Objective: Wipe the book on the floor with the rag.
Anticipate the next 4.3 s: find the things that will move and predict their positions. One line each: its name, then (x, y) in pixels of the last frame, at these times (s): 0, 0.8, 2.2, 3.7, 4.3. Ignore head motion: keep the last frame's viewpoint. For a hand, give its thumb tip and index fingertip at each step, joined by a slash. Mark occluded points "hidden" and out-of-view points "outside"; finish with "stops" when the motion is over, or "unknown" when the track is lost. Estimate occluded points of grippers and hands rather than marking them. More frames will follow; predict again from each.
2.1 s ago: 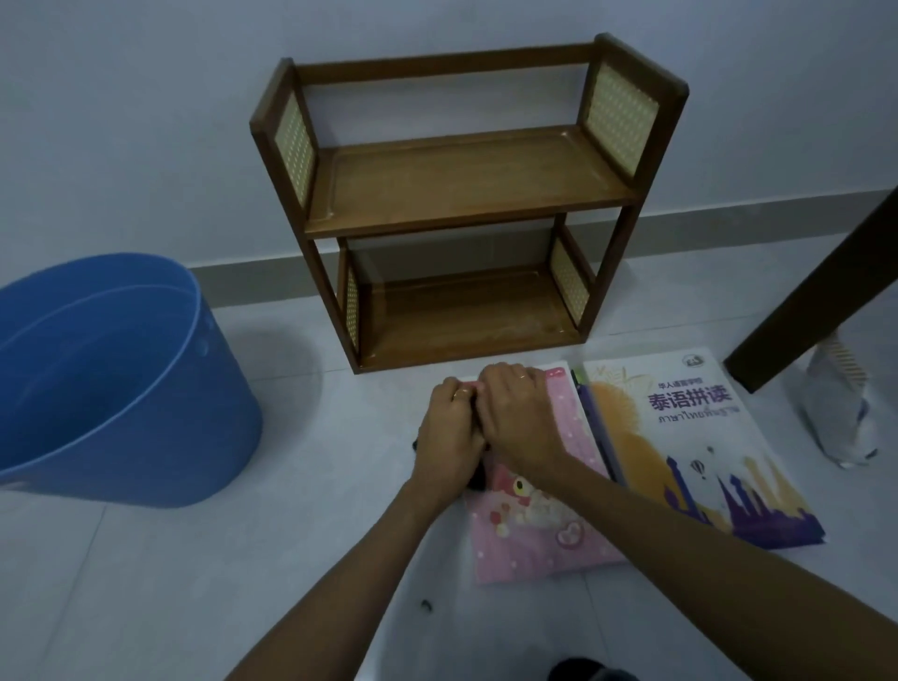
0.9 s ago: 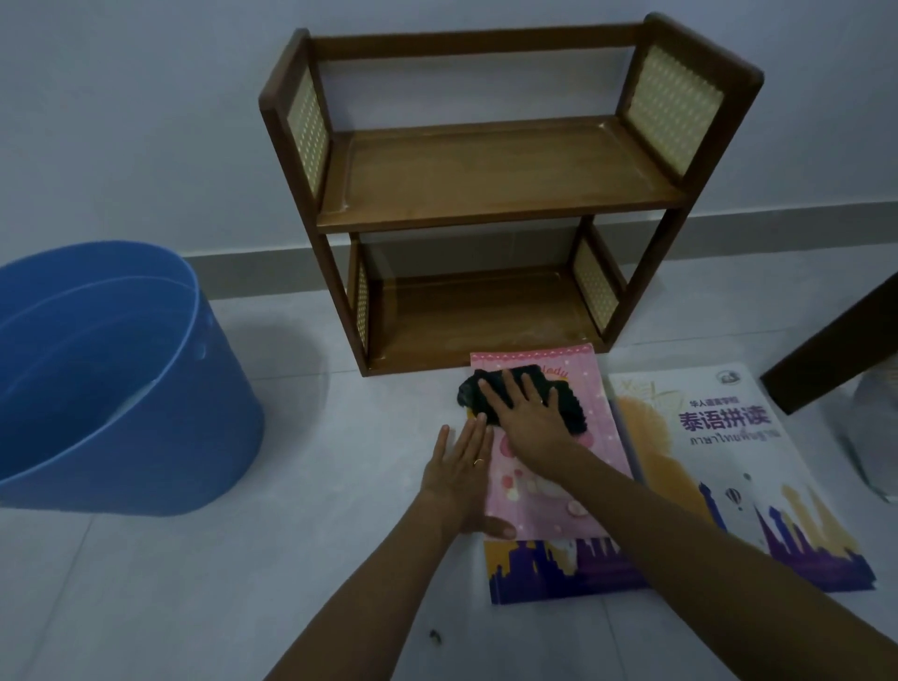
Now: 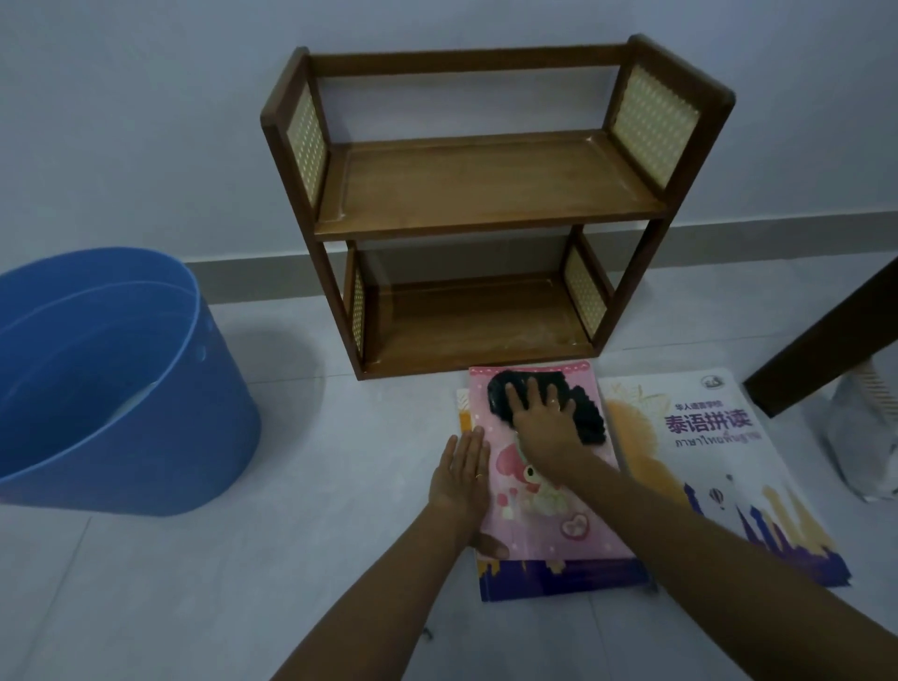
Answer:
pink My Melody notebook: (547, 461) (547, 461) (547, 461) (508, 369) (501, 450)
dark green rag: (547, 403) (549, 472) (558, 473) (673, 557) (673, 557)
left hand: (498, 527)/(489, 432) (498, 530)/(494, 433) (502, 537)/(494, 435) (546, 399)/(523, 367) (478, 483)/(432, 438)
right hand: (526, 432)/(513, 375) (487, 552)/(522, 458) (506, 572)/(522, 479) (524, 360)/(528, 347) (560, 454)/(577, 444)

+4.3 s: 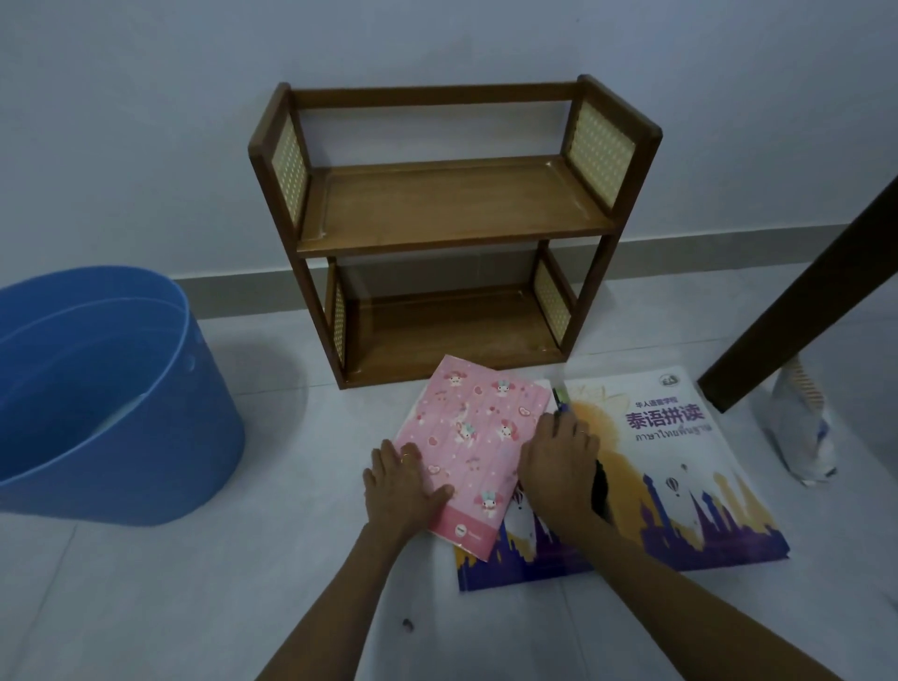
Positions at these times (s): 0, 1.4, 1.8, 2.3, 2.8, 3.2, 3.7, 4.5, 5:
pink My Melody notebook: (473, 447) (485, 453) (485, 453) (485, 453) (485, 453) (490, 460) (476, 425) (617, 400) (664, 465)
dark green rag: (596, 484) (446, 464) (472, 386) (514, 400) (494, 470) (557, 439) (595, 498) stops
left hand: (454, 481)/(411, 441) (474, 533)/(436, 444) (473, 534)/(431, 443) (469, 532)/(439, 435) (471, 530)/(438, 436) (483, 494)/(436, 435) (462, 413)/(453, 400) (592, 410)/(545, 394) (641, 501)/(602, 450)
right hand: (530, 451)/(545, 442) (436, 535)/(428, 480) (482, 418)/(466, 367) (523, 436)/(507, 390) (504, 572)/(480, 480) (553, 529)/(546, 460) (483, 388)/(483, 403) (658, 341)/(649, 331) (688, 431)/(697, 402)

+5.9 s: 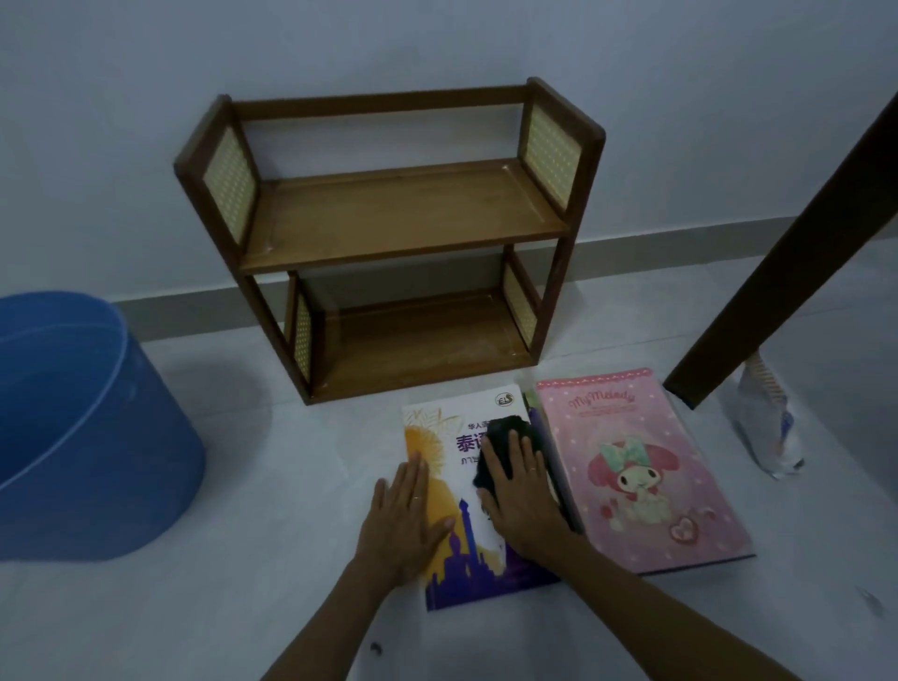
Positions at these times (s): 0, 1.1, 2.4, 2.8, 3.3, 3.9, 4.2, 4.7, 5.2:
dark green rag: (509, 452) (419, 492) (422, 503) (496, 469) (576, 434) (579, 466) stops
white and purple Thai textbook: (474, 491) (474, 491) (474, 491) (474, 491) (474, 491) (460, 490) (459, 486) (446, 421) (430, 481)
left hand: (454, 517)/(422, 454) (400, 554)/(392, 454) (394, 554)/(382, 449) (398, 556)/(381, 451) (409, 530)/(376, 460) (447, 506)/(382, 461) (443, 470)/(408, 477) (435, 366)/(435, 372) (375, 458)/(361, 447)
right hand: (484, 494)/(494, 455) (443, 539)/(415, 478) (441, 582)/(412, 507) (505, 556)/(492, 481) (560, 477)/(568, 414) (489, 476)/(527, 476) (484, 474)/(489, 479) (401, 426)/(421, 405) (549, 429)/(578, 394)

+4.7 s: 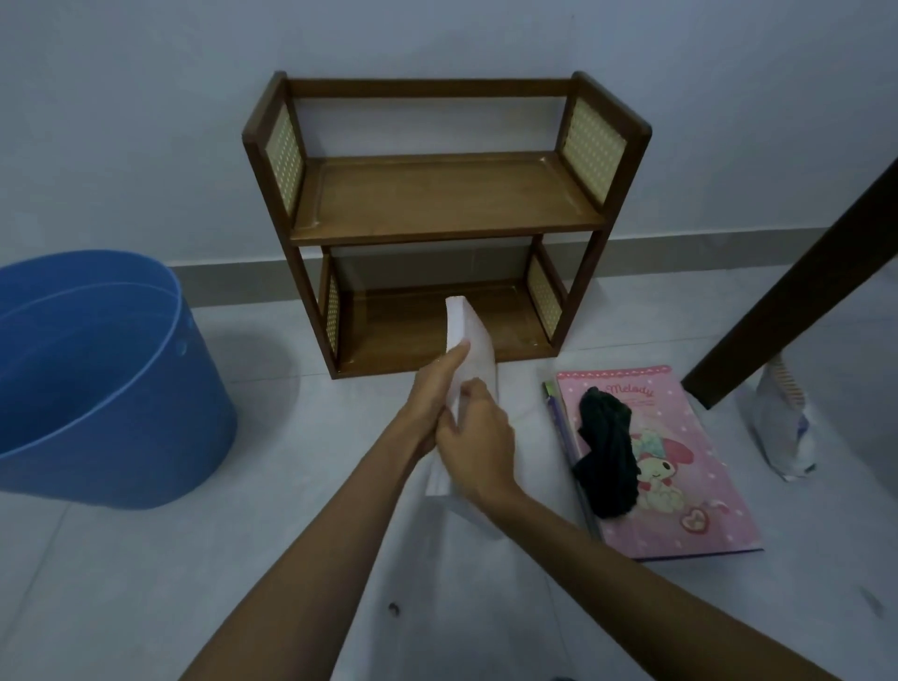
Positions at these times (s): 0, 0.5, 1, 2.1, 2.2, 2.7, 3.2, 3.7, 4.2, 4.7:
dark green rag: (606, 452) (606, 452) (465, 478) (481, 404) (455, 419) (513, 447) (504, 476) (574, 458) (605, 433) (588, 424)
white and purple Thai textbook: (473, 400) (450, 458) (460, 471) (460, 471) (460, 471) (460, 471) (456, 471) (454, 434) (476, 423) (455, 471)
left hand: (469, 345)/(466, 353) (401, 432)/(386, 421) (390, 423)/(402, 457) (388, 418)/(386, 442) (387, 418)/(404, 451) (387, 413)/(381, 440) (411, 464)/(398, 444) (434, 405)/(417, 390) (514, 408)/(495, 369) (524, 513)/(517, 488)
right hand: (434, 399)/(453, 382) (570, 416)/(601, 384) (441, 473)/(417, 452) (466, 415)/(455, 363) (443, 440)/(422, 384) (516, 511)/(488, 444) (512, 545)/(484, 477) (556, 490)/(551, 433) (566, 436)/(594, 379) (571, 479)/(576, 418)

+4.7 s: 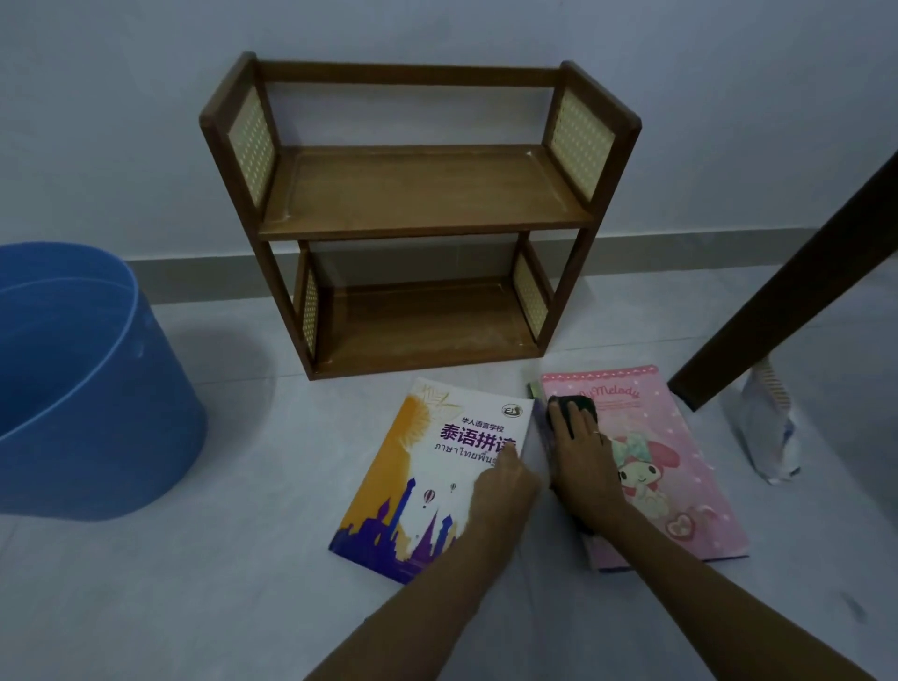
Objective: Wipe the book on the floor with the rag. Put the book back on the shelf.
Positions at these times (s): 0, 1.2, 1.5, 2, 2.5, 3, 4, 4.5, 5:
pink My Melody notebook: (636, 461) (636, 461) (636, 461) (636, 461) (629, 463) (599, 452) (429, 471) (421, 443) (412, 374)
dark green rag: (572, 428) (588, 465) (557, 442) (531, 500) stops
white and purple Thai textbook: (435, 477) (433, 475) (433, 475) (433, 475) (433, 475) (433, 475) (433, 475) (422, 558) (403, 301)
left hand: (506, 522)/(499, 495) (434, 485)/(379, 439) (429, 486)/(380, 440) (461, 460)/(410, 415) (589, 461)/(569, 443) (549, 434)/(545, 424) (393, 465)/(355, 452) (376, 430)/(368, 423) (353, 387)/(351, 356)
right hand: (555, 484)/(561, 421) (520, 464)/(534, 415) (534, 486)/(543, 430) (541, 447)/(549, 425) (648, 450)/(682, 433) (640, 434)/(673, 434) (464, 438)/(487, 430) (441, 392)/(465, 403) (441, 361)/(447, 344)

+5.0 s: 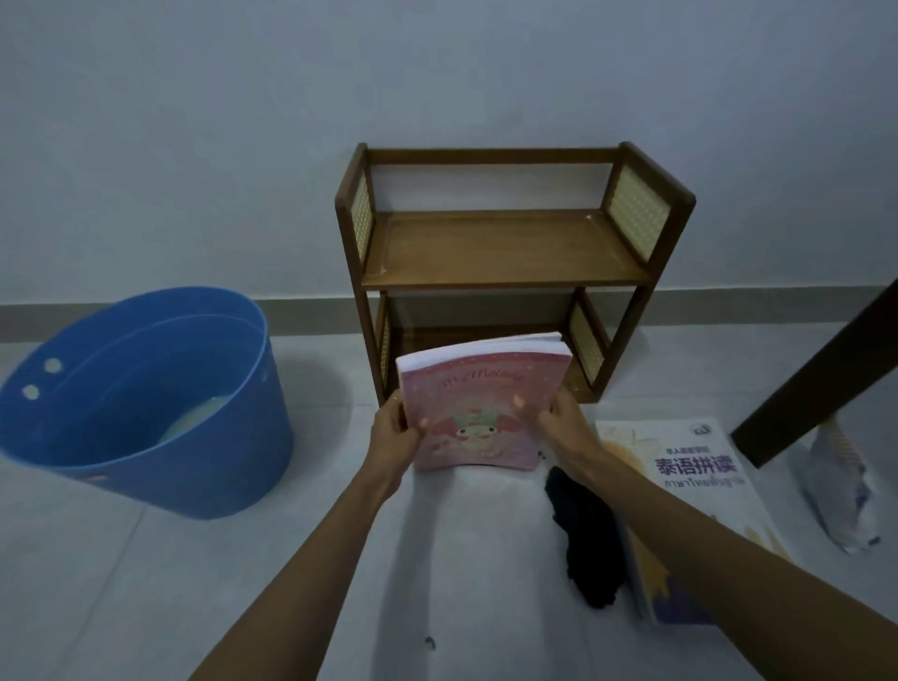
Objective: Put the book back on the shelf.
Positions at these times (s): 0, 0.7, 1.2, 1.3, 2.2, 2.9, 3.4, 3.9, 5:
pink My Melody notebook: (480, 410) (481, 407) (479, 411) (478, 411) (517, 211) (490, 252) (496, 240) (510, 210) (500, 218)
white and purple Thai textbook: (480, 345) (483, 334) (482, 340) (481, 341) hidden (478, 304) (489, 287) (508, 255) (497, 259)
left hand: (428, 418)/(427, 391) (423, 414)/(422, 387) (438, 401)/(424, 361) (424, 412)/(423, 378) (456, 246)/(450, 230) (468, 297)/(453, 284) (430, 271)/(392, 280) (458, 254)/(427, 249) (439, 261)/(413, 243)
right hand: (508, 400)/(513, 385) (533, 418)/(528, 408) (523, 436)/(521, 429) (529, 435)/(524, 441) (592, 182)/(584, 182) (552, 213)/(584, 154) (570, 264)/(581, 261) (582, 228)/(587, 232) (545, 266)/(571, 238)

